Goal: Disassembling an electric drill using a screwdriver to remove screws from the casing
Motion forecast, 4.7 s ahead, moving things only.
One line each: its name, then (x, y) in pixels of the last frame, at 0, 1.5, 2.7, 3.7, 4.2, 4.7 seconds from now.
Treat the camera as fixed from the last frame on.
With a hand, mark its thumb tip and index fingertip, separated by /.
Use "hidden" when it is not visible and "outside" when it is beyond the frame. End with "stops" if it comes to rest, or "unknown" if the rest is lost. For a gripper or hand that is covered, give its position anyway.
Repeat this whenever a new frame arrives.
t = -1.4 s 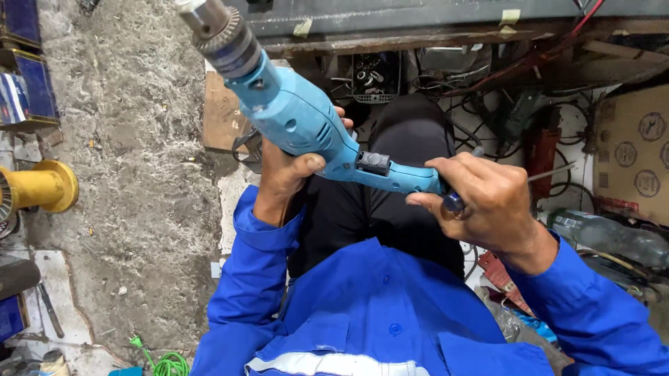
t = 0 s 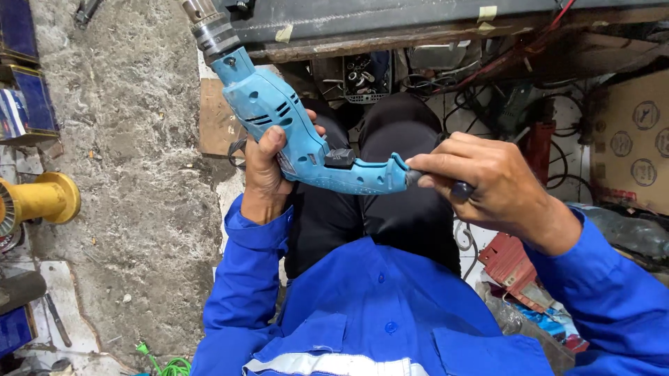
blue electric drill: (293, 131) (294, 135) (309, 127) (308, 146) (303, 144) (299, 139)
long screwdriver with blue and clear handle: (460, 188) (476, 172) (435, 140) (474, 101) hidden hidden
left hand: (280, 131)/(302, 113) (300, 137)/(305, 118) (321, 146)/(308, 111) (313, 169)/(326, 129) (311, 161)/(327, 126) (309, 153)/(318, 121)
right hand: (422, 180)/(411, 165) (418, 170)/(417, 156) (404, 163)/(412, 145) (421, 129)/(417, 100) unknown

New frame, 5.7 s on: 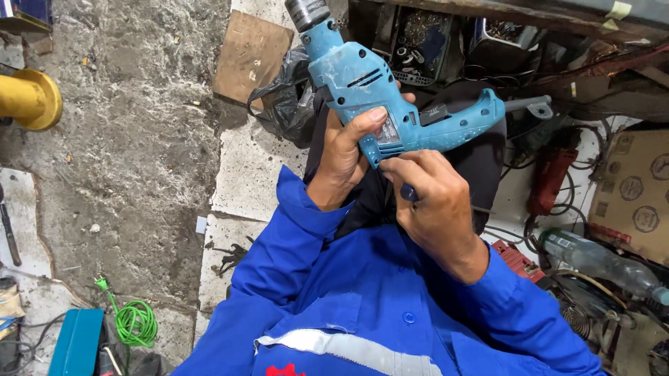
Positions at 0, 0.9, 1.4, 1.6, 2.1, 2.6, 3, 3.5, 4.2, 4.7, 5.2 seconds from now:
long screwdriver with blue and clear handle: (410, 193) (431, 191) (437, 190) (438, 189) (441, 189) (627, 212) (610, 197) (599, 218) (566, 213) (545, 224) (490, 221)
right hand: (390, 167)/(381, 165) (381, 160)/(377, 159) (382, 164)/(377, 163) (387, 169)/(377, 160) (386, 170)/(378, 160) outside/(645, 232) (591, 169)/(577, 160) (648, 251)/(637, 225) (536, 199)/(553, 194) (507, 212)/(524, 204) (403, 203)/(421, 190)

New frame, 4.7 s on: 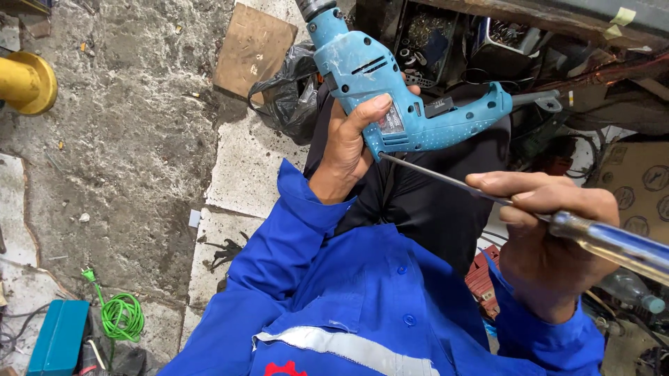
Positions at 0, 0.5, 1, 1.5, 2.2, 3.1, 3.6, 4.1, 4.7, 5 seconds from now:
long screwdriver with blue and clear handle: (549, 218) (495, 212) (490, 197) (473, 202) (486, 188) (510, 189) (610, 224) (610, 221) (563, 189) (530, 216)
left hand: (387, 101)/(396, 75) (386, 101)/(392, 77) (386, 99)/(390, 74) (385, 97)/(386, 72) (387, 98)/(390, 74) (386, 100)/(383, 72) (378, 101)/(385, 75) (386, 99)/(386, 73) (391, 100)/(388, 70) (394, 102)/(389, 75)
right hand: (511, 205)/(527, 198) (407, 192)/(427, 180) (403, 186)/(411, 167) (410, 186)/(395, 168) (399, 176)/(416, 161) (417, 174)/(415, 162) outside outside/(637, 216) (588, 190)/outside (545, 237)/(570, 239)

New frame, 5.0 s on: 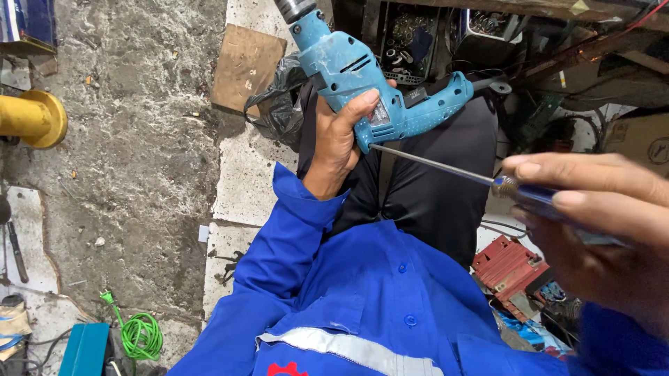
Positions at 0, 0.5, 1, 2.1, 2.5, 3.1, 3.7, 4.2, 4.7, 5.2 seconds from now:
long screwdriver with blue and clear handle: (507, 187) (504, 184) (490, 202) (488, 204) (468, 194) (466, 202) (472, 210) (475, 186) (482, 197) (470, 195)
right hand: (524, 206)/(546, 204) (503, 223)/(550, 183) (481, 217)/(549, 230) (480, 210)/(525, 230) (470, 217)/(489, 186) (450, 224)/(480, 191) (464, 231)/(485, 202) (474, 233)/(488, 172) (482, 245)/(501, 193) (496, 231)/(469, 190)

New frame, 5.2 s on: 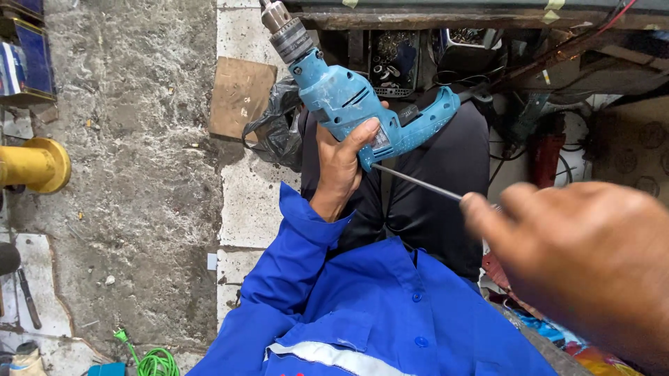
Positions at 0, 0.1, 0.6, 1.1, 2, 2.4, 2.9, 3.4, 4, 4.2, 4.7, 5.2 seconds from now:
long screwdriver with blue and clear handle: (476, 204) (485, 200) (472, 206) (494, 213) (434, 180) (416, 168) (427, 165) (442, 169) (455, 165) (444, 167) (447, 171) (444, 173)
left hand: (375, 122)/(362, 97) (376, 122)/(366, 99) (377, 123)/(366, 99) (376, 127)/(349, 93) (382, 133)/(350, 94) (380, 127)/(347, 91) (382, 123)/(352, 98) (382, 123)/(353, 97) (381, 123)/(352, 100) (380, 124)/(352, 99) (381, 123)/(350, 97) (383, 127)/(348, 96)
right hand: (505, 236)/(474, 199) (480, 212)/(481, 198) (468, 216)/(511, 225) (502, 229)/(483, 198) (451, 201)/(448, 175) (424, 205)/(426, 160) (407, 182)/(458, 144) (446, 166)/(472, 156) (415, 181)/(510, 168) (496, 171)/(475, 174) (482, 200)/(482, 185) (423, 197)/(458, 147)

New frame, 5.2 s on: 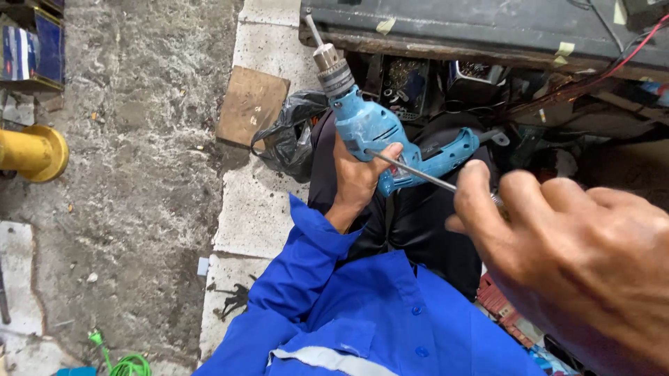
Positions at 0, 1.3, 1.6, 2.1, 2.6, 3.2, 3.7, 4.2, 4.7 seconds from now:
long screwdriver with blue and clear handle: (465, 192) (462, 189) (473, 202) (464, 204) (436, 207) (560, 180) (532, 198) (525, 192) (519, 193)
left hand: (399, 146)/(368, 115) (397, 144)/(365, 114) (400, 146)/(375, 122) (399, 147)/(372, 119) (398, 146)/(371, 121) (375, 150)/(362, 105) (378, 154)/(363, 104) stops
right hand: (443, 213)/(480, 169) (500, 207)/(484, 181) (490, 243)/(469, 192) (488, 220)/(494, 212) (444, 220)/(456, 201) (609, 271)/(595, 187) (565, 229)/(552, 195) (547, 220)/(539, 195) (543, 227)/(528, 193)

